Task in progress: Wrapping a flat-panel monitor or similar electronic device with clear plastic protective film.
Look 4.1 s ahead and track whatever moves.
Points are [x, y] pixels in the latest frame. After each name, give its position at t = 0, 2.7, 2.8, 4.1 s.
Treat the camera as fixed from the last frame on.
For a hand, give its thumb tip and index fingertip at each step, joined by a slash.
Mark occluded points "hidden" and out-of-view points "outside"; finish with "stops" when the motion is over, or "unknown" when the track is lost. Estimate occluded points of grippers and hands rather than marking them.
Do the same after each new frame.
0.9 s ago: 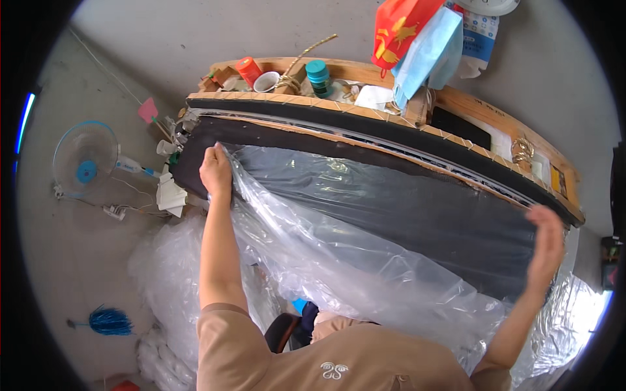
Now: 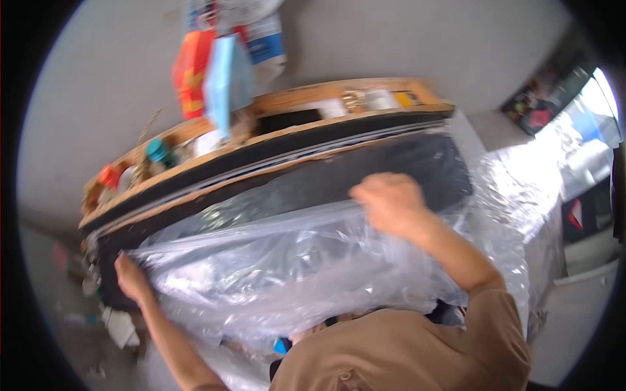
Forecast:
clear plastic film sheet: [293, 259] [273, 261] [260, 246] [329, 262]
left hand: [135, 245]/[133, 244] [97, 265]/[97, 266] [95, 246]/[94, 246] [85, 310]/[80, 303]
right hand: [386, 208]/[376, 196] [468, 141]/[468, 138] [465, 136]/[464, 135] [456, 156]/[465, 141]

